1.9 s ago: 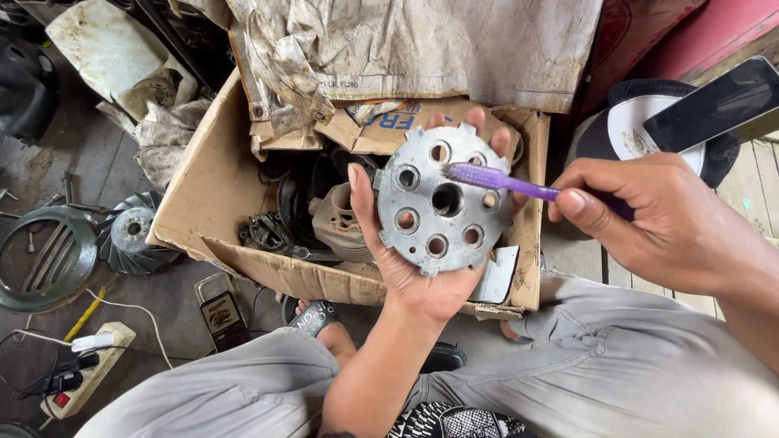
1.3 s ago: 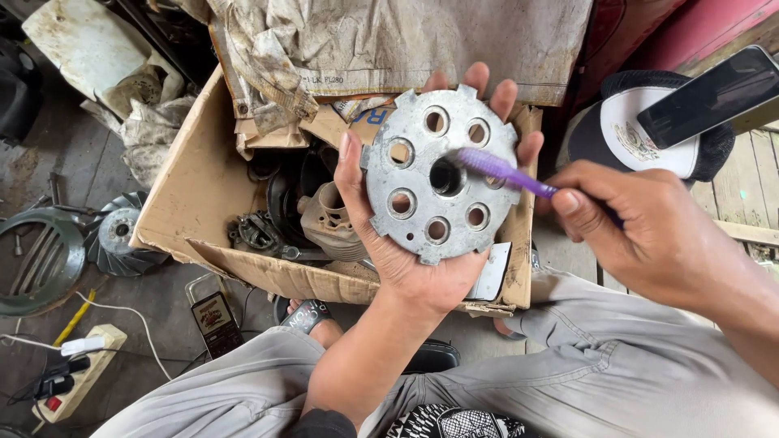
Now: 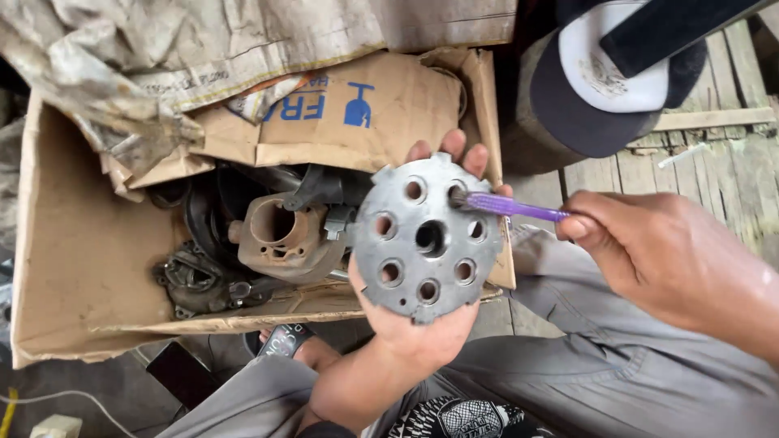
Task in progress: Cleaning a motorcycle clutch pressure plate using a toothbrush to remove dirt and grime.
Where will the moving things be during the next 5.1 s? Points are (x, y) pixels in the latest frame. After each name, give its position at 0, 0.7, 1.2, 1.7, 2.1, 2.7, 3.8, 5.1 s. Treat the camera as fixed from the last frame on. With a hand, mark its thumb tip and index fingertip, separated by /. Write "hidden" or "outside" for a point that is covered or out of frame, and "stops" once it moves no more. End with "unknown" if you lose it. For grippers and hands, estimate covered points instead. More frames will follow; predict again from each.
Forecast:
round metal clutch plate with holes: (428, 237) (420, 224) (401, 219) (403, 222) (400, 222) (387, 220) (382, 234) (412, 242)
purple toothbrush: (545, 214) (523, 262) (523, 209) (511, 241) (511, 256) (506, 256) (508, 247) hidden
left hand: (369, 230)/(422, 144) (357, 207)/(415, 134) (339, 208)/(390, 135) (340, 207)/(393, 127) (336, 209)/(386, 130) (317, 211)/(363, 130) (321, 216)/(373, 134) (353, 235)/(383, 218)
right hand: (571, 225)/(589, 238) (541, 269)/(560, 300) (546, 219)/(561, 250) (540, 250)/(563, 278) (536, 266)/(564, 297) (525, 264)/(558, 296) (538, 252)/(540, 262) unknown

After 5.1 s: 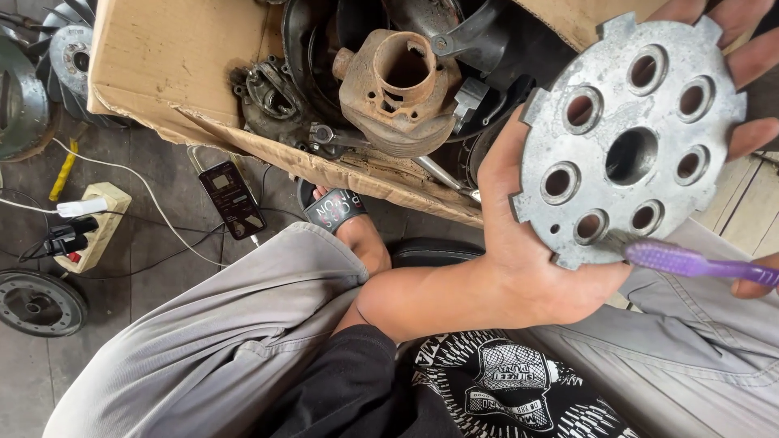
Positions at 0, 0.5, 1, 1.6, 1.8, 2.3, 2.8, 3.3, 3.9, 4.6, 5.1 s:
round metal clutch plate with holes: (628, 144) (620, 143) (614, 149) (604, 145) (610, 141) (630, 134) (669, 138) (666, 146) (660, 142) (658, 129) (664, 131)
purple toothbrush: hidden hidden hidden (717, 236) (733, 219) (707, 236) (673, 266) (681, 264) (658, 261) (733, 181) (684, 217)
left hand: (543, 111)/(609, 99) (597, 179)/(548, 112) (541, 97)/(653, 46) (555, 95)/(653, 14) (561, 97)/(656, 7) (575, 99)/(678, 2) (612, 105)/(713, 8) (612, 107)/(716, 24) (606, 100)/(715, 14) (603, 78)/outside (601, 82)/outside

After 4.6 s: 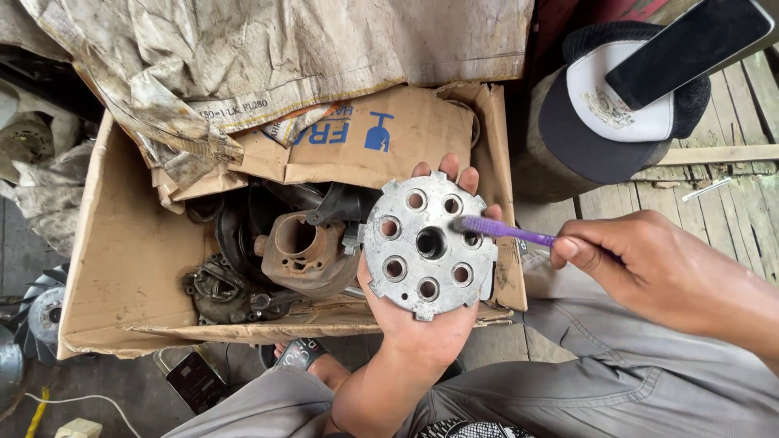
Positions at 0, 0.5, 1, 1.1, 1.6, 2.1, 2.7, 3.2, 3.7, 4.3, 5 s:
purple toothbrush: (536, 237) (519, 274) (520, 300) (533, 279) (527, 304) (540, 291) (537, 294) (533, 303) (541, 242) (534, 258) (536, 243)
right hand: (561, 269)/(562, 295) (551, 278)/(563, 304) (548, 293)/(559, 327) (551, 287)/(564, 316) (562, 300)/(562, 326) (570, 289)/(572, 314) (566, 291)/(571, 321) (561, 294)/(573, 327) (565, 263)/(568, 297) (565, 268)/(573, 303) (561, 261)/(574, 299)

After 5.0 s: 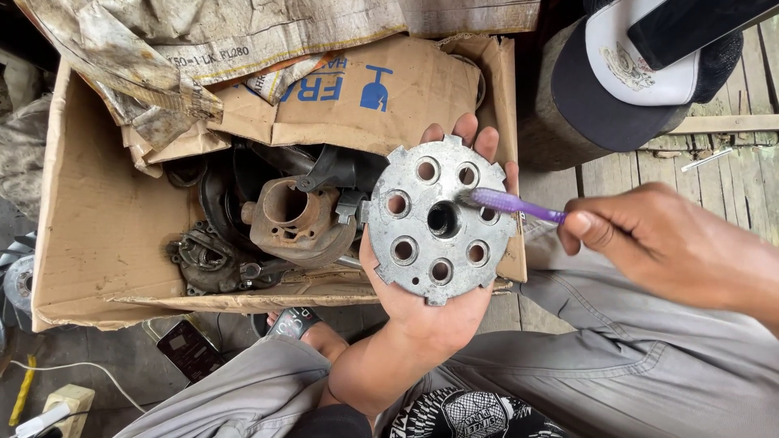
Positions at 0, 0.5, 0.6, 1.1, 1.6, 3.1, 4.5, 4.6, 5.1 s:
round metal clutch plate with holes: (439, 219) (422, 213) (426, 216) (425, 215) (432, 217) (437, 216) stops
purple toothbrush: (543, 213) (552, 211) (539, 235) (553, 227) (552, 240) (533, 251) (548, 261) (556, 244) (546, 266)
left hand: (380, 206)/(434, 130) (359, 205)/(409, 123) (365, 204)/(416, 123) (358, 210)/(414, 123) (370, 209)/(424, 126) (378, 201)/(434, 124) (373, 204)/(431, 124) (380, 202)/(432, 123) (382, 201)/(437, 126)
right hand: (569, 233)/(579, 272) (582, 229)/(587, 269) (576, 240)/(583, 278) (584, 238)/(611, 281) (584, 250)/(613, 287) (575, 254)/(583, 285) (585, 267)/(600, 297) (588, 257)/(603, 285) (582, 270)/(594, 295)

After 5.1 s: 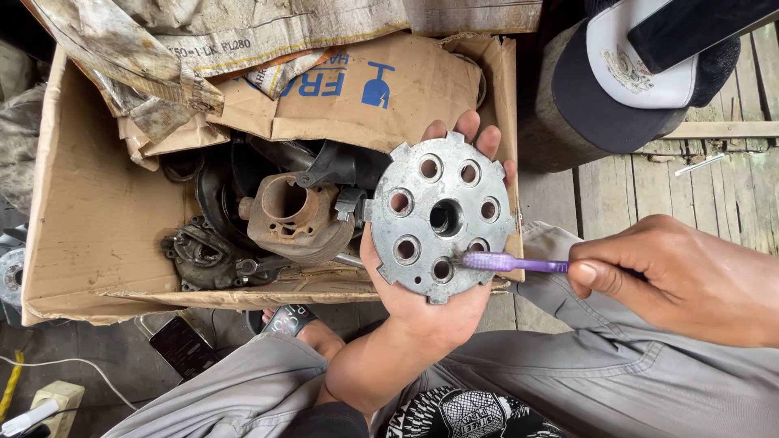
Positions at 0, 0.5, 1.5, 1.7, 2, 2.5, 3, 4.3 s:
round metal clutch plate with holes: (441, 217) (434, 209) (427, 216) (429, 219) (430, 219) (425, 216) (423, 211) (430, 209)
purple toothbrush: (545, 265) (551, 257) (544, 276) (558, 216) (548, 222) (532, 222) (514, 270) (544, 172)
left hand: (384, 196)/(440, 122) (370, 196)/(427, 116) (360, 217)/(415, 123) (359, 226)/(416, 124) (358, 215)/(416, 119) (362, 208)/(419, 108) (357, 199)/(418, 100) (363, 203)/(417, 121)
right hand: (581, 270)/(593, 295) (583, 271)/(593, 295) (573, 279)/(603, 298) (585, 243)/(606, 270) (578, 238)/(587, 270) (554, 243)/(584, 273) (543, 265)/(582, 295) (570, 188)/(578, 229)

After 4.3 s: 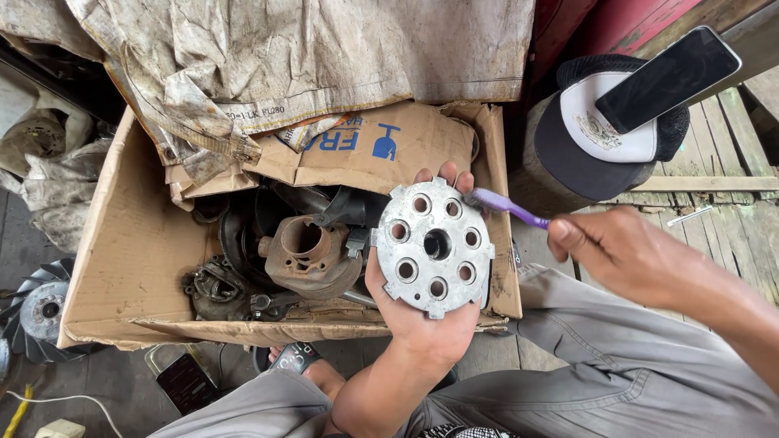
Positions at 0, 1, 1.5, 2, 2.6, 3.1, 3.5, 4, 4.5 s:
round metal clutch plate with holes: (435, 246) (463, 258) (477, 266) (426, 247) (391, 237) (407, 247) (446, 260) (437, 246) (416, 244)
purple toothbrush: (533, 219) (544, 226) (542, 222) (528, 240) (523, 264) (530, 247) (534, 231) (522, 236) (528, 233)
left hand: (379, 239)/(424, 175) (426, 245)/(462, 183) (438, 245)/(474, 183) (391, 233)/(428, 165) (367, 229)/(403, 156) (373, 245)/(406, 167) (408, 264)/(440, 184) (403, 233)/(433, 173) (388, 234)/(421, 172)
right hand: (556, 233)/(567, 269) (568, 233)/(579, 267) (561, 229)/(567, 270) (549, 249)/(576, 294) (548, 275)/(574, 311) (554, 256)/(572, 293) (552, 237)/(575, 280) (547, 245)/(577, 290) (553, 244)/(577, 287)

